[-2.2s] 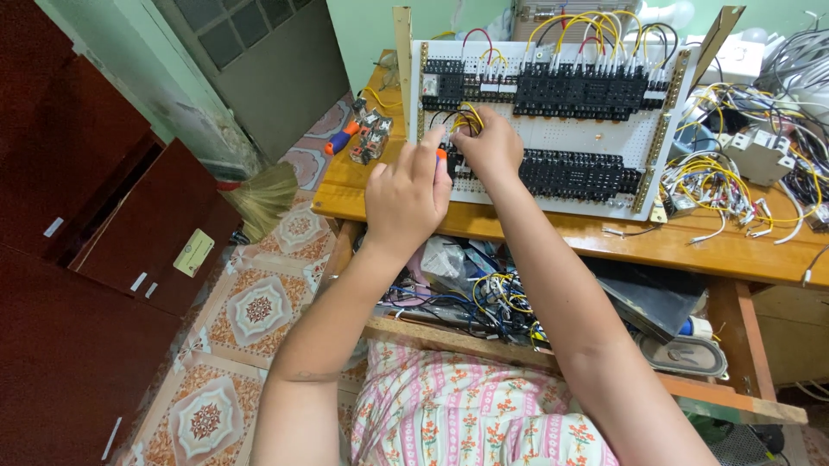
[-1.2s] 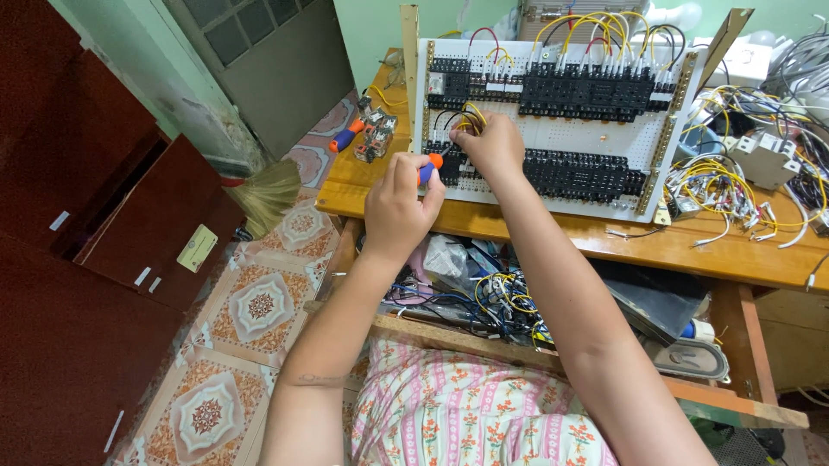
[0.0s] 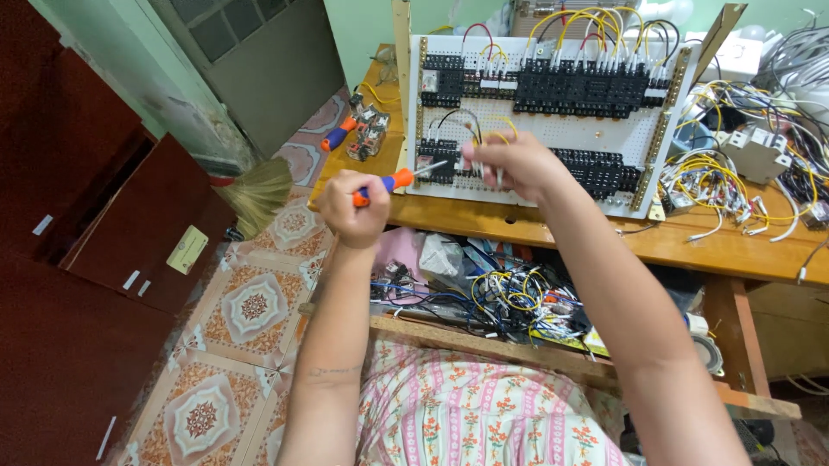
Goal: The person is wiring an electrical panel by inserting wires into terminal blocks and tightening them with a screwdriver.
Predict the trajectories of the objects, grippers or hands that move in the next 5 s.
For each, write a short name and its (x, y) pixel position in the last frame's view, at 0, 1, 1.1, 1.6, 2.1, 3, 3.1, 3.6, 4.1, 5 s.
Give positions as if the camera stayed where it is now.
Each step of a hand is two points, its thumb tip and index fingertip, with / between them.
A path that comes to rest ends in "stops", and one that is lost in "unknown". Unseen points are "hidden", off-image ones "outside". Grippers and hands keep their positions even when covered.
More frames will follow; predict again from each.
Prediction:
orange and blue screwdriver: (395, 181) (390, 180) (392, 182) (373, 162) (383, 164) (412, 162) (408, 162) (417, 163) (421, 157) (418, 169)
yellow jumper wire: (497, 136) (443, 224) (443, 224) (476, 250) hidden hidden hidden hidden hidden hidden
left hand: (377, 178)/(375, 183) (358, 167)/(357, 174) (364, 168)/(361, 175) (348, 161)/(346, 162) (369, 163)/(366, 165) (422, 168)/(407, 154) (419, 167)/(402, 154) (418, 172)/(411, 168) (416, 181)/(423, 162) (432, 172)/(417, 170)
right hand: (466, 153)/(467, 153) (506, 268)/(501, 236) (472, 259)/(468, 236) (494, 267)/(494, 255) (475, 186)/(474, 183) (433, 118)/(449, 111) (434, 113)/(456, 105) (441, 115)/(460, 104) (440, 115)/(457, 103) (436, 119)/(440, 114)

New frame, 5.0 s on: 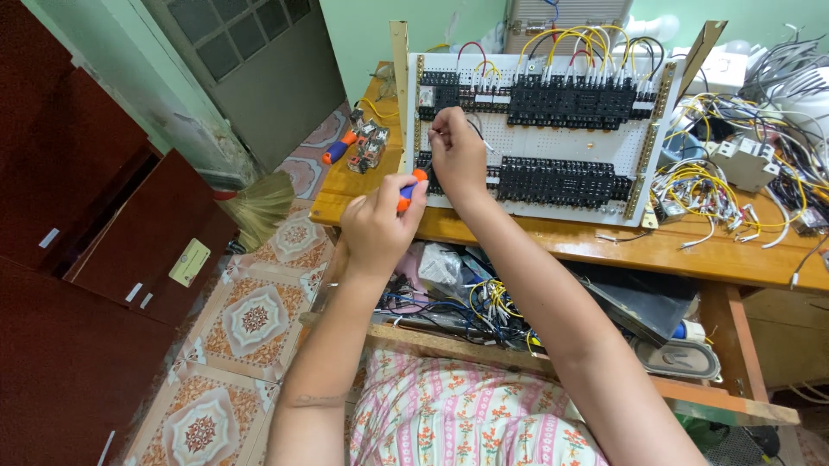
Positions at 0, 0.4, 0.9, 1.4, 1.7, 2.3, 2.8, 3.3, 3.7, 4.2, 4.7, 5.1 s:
orange and blue screwdriver: (416, 181) (380, 192) (385, 193) (372, 189) (365, 182) (390, 178) (429, 84) (434, 83) (438, 83) (443, 82) (449, 92) (456, 103)
left hand: (429, 185)/(415, 183) (366, 206)/(366, 204) (365, 202)/(365, 202) (340, 197)/(333, 189) (336, 195)/(328, 183) (372, 187)/(357, 182) (427, 93)/(424, 80) (443, 109)/(455, 84) (473, 75)/(465, 60) (453, 73)/(445, 69) (458, 85)/(449, 82) (462, 94)/(455, 90)
right hand: (434, 133)/(437, 129) (455, 117)/(462, 108) (509, 311)/(518, 269) (591, 219)/(597, 196) (580, 208)/(597, 167) (586, 218)/(592, 173) (473, 54)/(477, 26) (457, 64)/(456, 59) (471, 66)/(457, 60) (473, 36)/(474, 35) (465, 72)/(469, 53) (478, 39)/(482, 26)

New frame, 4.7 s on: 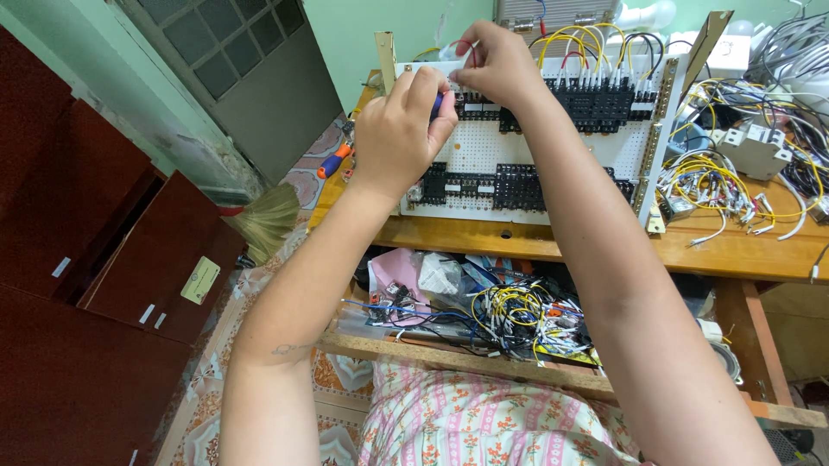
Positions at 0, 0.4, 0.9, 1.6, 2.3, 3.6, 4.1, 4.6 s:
orange and blue screwdriver: (439, 102) (447, 113) (453, 108) (456, 107) (459, 105) (464, 97) (459, 105) (460, 104)
red jumper wires: (462, 43) (474, 37) (475, 50) (478, 51) (478, 50) (478, 69) (469, 69) (471, 62)
left hand: (449, 94)/(438, 92) (453, 103)/(446, 99) (456, 104)/(449, 103) (478, 107)/(461, 95) (483, 110)/(466, 52) (475, 100)/(459, 92) (470, 104)/(462, 68) (486, 111)/(460, 53)
right hand: (458, 77)/(461, 56) (469, 41)/(472, 29) (468, 73)/(485, 73) (468, 73)/(480, 73) (469, 62)/(479, 66) (475, 45)/(473, 62) (466, 52)/(467, 63) (479, 63)/(474, 64)

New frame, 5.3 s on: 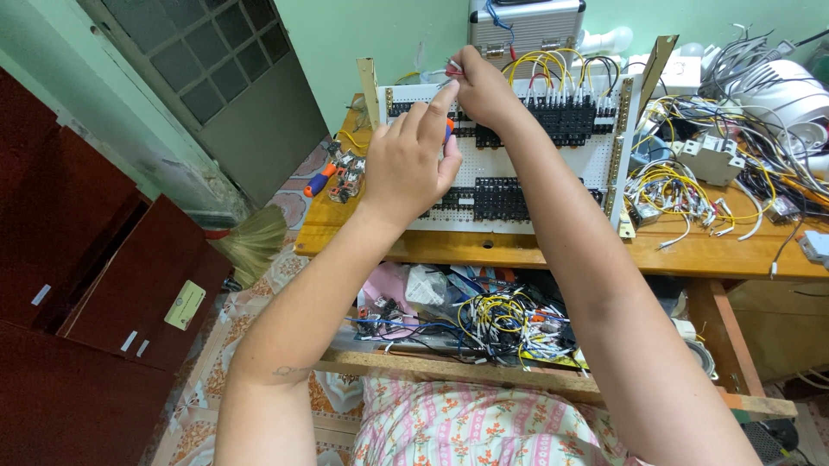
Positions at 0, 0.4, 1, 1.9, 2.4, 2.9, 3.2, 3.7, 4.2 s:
red jumper wires: (455, 69) (456, 79) (461, 78) (459, 78) (459, 78) (459, 78) (459, 77) (458, 74) (486, 53)
left hand: (450, 138)/(454, 85) (449, 140)/(449, 105) (448, 145)/(450, 111) (445, 145)/(446, 126) (462, 139)/(450, 95) (468, 135)/(441, 78) (461, 136)/(444, 80) (471, 128)/(456, 101) (455, 126)/(451, 96)
right hand: (454, 76)/(454, 73) (459, 83)/(447, 84) (455, 85)/(461, 80) (453, 85)/(456, 83) (461, 83)/(455, 84) (458, 84)/(457, 83) (458, 81)/(456, 81) (455, 82)/(454, 80) (472, 54)/(476, 43)

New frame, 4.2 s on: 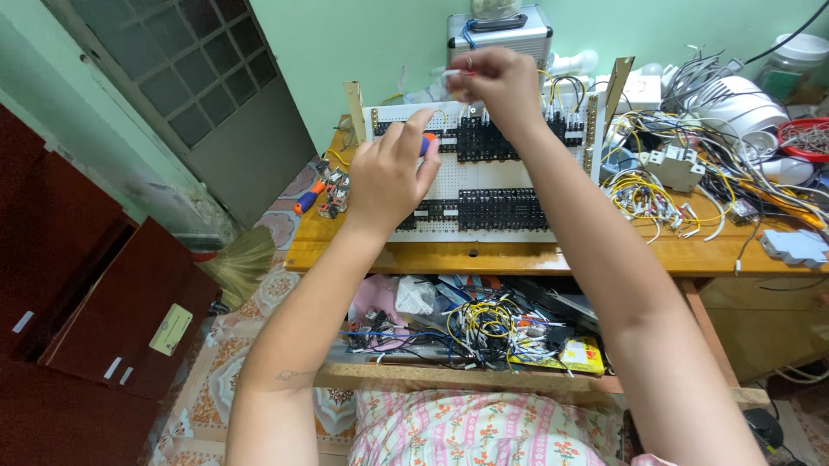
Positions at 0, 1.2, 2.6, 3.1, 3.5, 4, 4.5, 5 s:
orange and blue screwdriver: (426, 141) (324, 205) (319, 208) (325, 208) (320, 197) (422, 137) (442, 144) (441, 136)
left hand: (434, 141)/(430, 114) (297, 207)/(286, 205) (289, 209)/(286, 201) (299, 207)/(300, 197) (295, 201)/(286, 193) (422, 144)/(412, 126) (446, 168)/(454, 149) (455, 128)/(427, 126)
right hand: (448, 76)/(451, 66) (494, 308)/(486, 298) (488, 249)/(483, 244) (437, 128)/(450, 126) (441, 117)/(451, 121) stops

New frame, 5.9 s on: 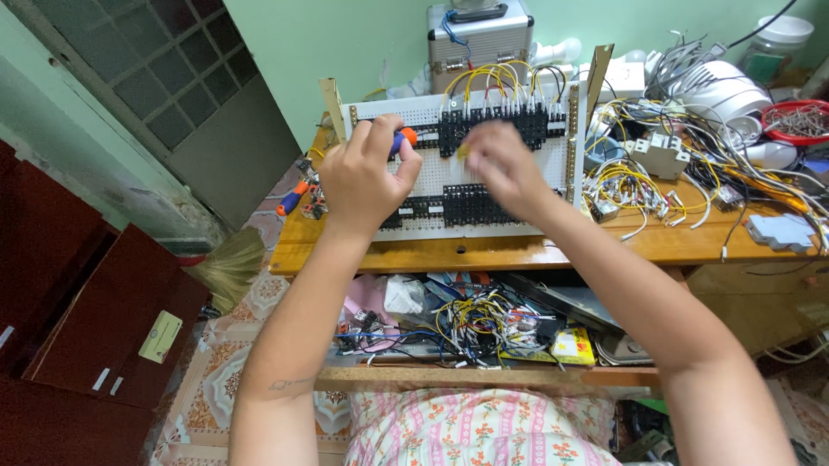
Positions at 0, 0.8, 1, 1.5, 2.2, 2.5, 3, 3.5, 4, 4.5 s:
orange and blue screwdriver: (404, 138) (358, 310) (316, 434) (243, 462) (286, 465) (251, 459) (232, 462) (214, 464) (189, 455) (398, 133)
left hand: (404, 145)/(399, 125) (312, 301)/(314, 281) (270, 427)/(292, 402) outside/(237, 454) outside/(283, 464) outside/(238, 448) outside outside (154, 454)/(185, 447) (388, 133)/(375, 128)
right hand: (468, 155)/(466, 166) (460, 316)/(456, 303) (464, 315)/(452, 299) (463, 313)/(451, 298) (462, 312)/(450, 297) (462, 313)/(451, 299) (462, 313)/(451, 297) (464, 313)/(451, 298) (464, 296)/(460, 290) (447, 111)/(429, 98)

